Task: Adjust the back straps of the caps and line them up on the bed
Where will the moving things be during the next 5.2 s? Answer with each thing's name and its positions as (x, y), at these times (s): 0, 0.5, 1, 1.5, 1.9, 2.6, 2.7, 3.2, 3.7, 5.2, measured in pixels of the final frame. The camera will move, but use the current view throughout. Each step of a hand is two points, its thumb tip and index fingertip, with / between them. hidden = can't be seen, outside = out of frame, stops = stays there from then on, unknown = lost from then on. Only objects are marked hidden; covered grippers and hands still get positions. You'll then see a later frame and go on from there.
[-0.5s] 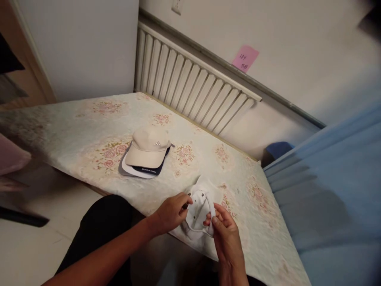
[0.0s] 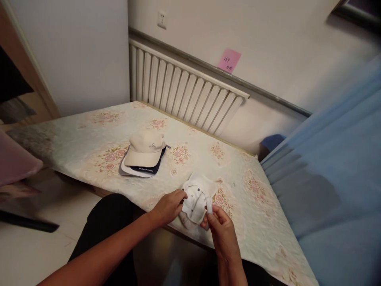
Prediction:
left hand: (178, 204)/(187, 200) (177, 211)/(184, 205) (179, 213)/(186, 208) (178, 214)/(185, 209) (175, 213)/(182, 209) (174, 214)/(182, 211) (175, 214)/(182, 211) (175, 215)/(183, 212) (176, 214)/(184, 213) (179, 214)/(182, 212)
right hand: (208, 212)/(206, 207) (195, 214)/(193, 214) (190, 213)/(186, 216) (190, 215)/(187, 220) (189, 214)/(186, 219) (187, 212)/(182, 212) (187, 212)/(181, 213) (186, 212)/(181, 216) (186, 213)/(181, 216) (186, 218)/(183, 223)

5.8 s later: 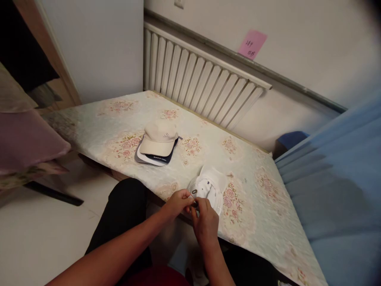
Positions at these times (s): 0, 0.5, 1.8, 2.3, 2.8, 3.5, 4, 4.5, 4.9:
white baseball cap: (209, 188) (209, 188) (209, 188) (209, 188) (207, 189) (207, 174) (211, 183) (207, 185) (205, 186)
left hand: (196, 199)/(192, 201) (190, 191)/(188, 193) (192, 195)/(188, 195) (192, 197)/(188, 197) (187, 203)/(184, 206) (205, 180)/(208, 178) (200, 188)/(203, 184) (186, 188)/(187, 188) (193, 192)/(191, 193)
right hand: (195, 207)/(193, 201) (197, 208)/(196, 204) (193, 208)/(192, 208) (191, 208)/(192, 212) (193, 195)/(191, 200) (214, 176)/(215, 175) (210, 191)/(210, 177) (199, 192)/(200, 182) (195, 194)/(197, 186)

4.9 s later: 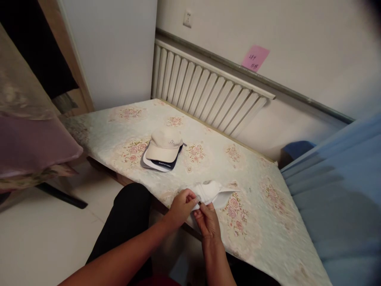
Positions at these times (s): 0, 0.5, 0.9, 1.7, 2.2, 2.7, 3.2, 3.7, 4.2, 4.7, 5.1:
white baseball cap: (209, 194) (210, 194) (210, 194) (208, 194) (208, 194) (208, 194) (208, 193) (207, 194) (206, 194) (207, 196) (212, 203)
left hand: (198, 199)/(196, 201) (197, 202)/(194, 205) (192, 203)/(190, 205) (191, 201)/(190, 203) (191, 199)/(188, 201) (190, 205)/(189, 206) (188, 202)/(187, 204) (189, 200)/(184, 196) (188, 197)/(186, 191) (188, 198)/(186, 196) (192, 205)/(195, 201)
right hand: (200, 202)/(201, 194) (200, 202)/(202, 196) (199, 203)/(201, 196) (197, 203)/(199, 198) (196, 205)/(198, 196) (194, 205)/(197, 203) (196, 200)/(196, 203) (197, 200)/(196, 197) (197, 198)/(196, 195) (198, 201)/(199, 197) (215, 204)/(217, 196)

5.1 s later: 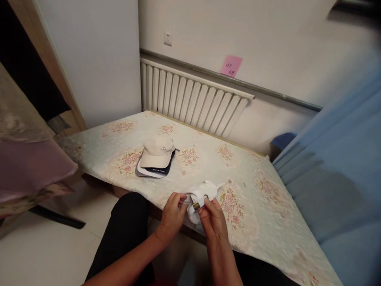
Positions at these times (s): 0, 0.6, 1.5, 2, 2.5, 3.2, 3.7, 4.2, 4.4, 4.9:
white baseball cap: (202, 199) (230, 205) (204, 192) (206, 192) (206, 190) (207, 194) (210, 197) stops
left hand: (185, 203)/(187, 200) (198, 190)/(199, 191) (188, 185)/(193, 180) (188, 184)/(192, 179) (189, 182)/(192, 177) (187, 181)/(188, 184) (186, 182)/(188, 185) (186, 183)/(186, 185) (186, 183)/(186, 186) (179, 188)/(180, 184)
right hand: (205, 198)/(206, 192) (234, 184)/(238, 184) (210, 173)/(214, 177) (202, 173)/(203, 176) (199, 171)/(199, 172) (185, 189)/(187, 180) (187, 205)/(191, 191) (180, 204)/(185, 189) (183, 207)/(188, 193) (186, 209)/(191, 197)

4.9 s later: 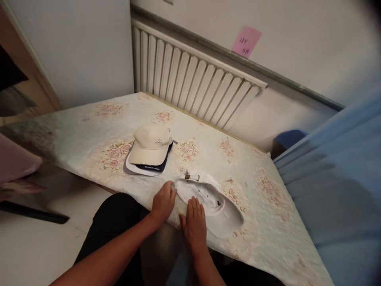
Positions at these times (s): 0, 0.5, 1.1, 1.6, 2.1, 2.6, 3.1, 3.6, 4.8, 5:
left hand: (176, 190)/(177, 185) (182, 205)/(187, 196) (179, 205)/(185, 196) (187, 213)/(191, 203) (187, 213)/(193, 203) (185, 213)/(191, 202) stops
right hand: (182, 214)/(189, 200) (183, 214)/(189, 200) (202, 219)/(196, 206) (208, 221)/(200, 210) (189, 220)/(188, 206) (197, 225)/(198, 212) (194, 220)/(191, 207) (191, 218)/(189, 205) stops

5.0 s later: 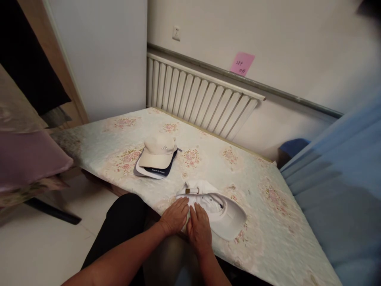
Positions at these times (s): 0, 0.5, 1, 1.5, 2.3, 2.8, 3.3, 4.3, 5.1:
left hand: (185, 214)/(190, 206) (186, 214)/(191, 205) (185, 213)/(190, 205) (185, 214)/(190, 204) (186, 215)/(191, 205) (179, 216)/(188, 206) stops

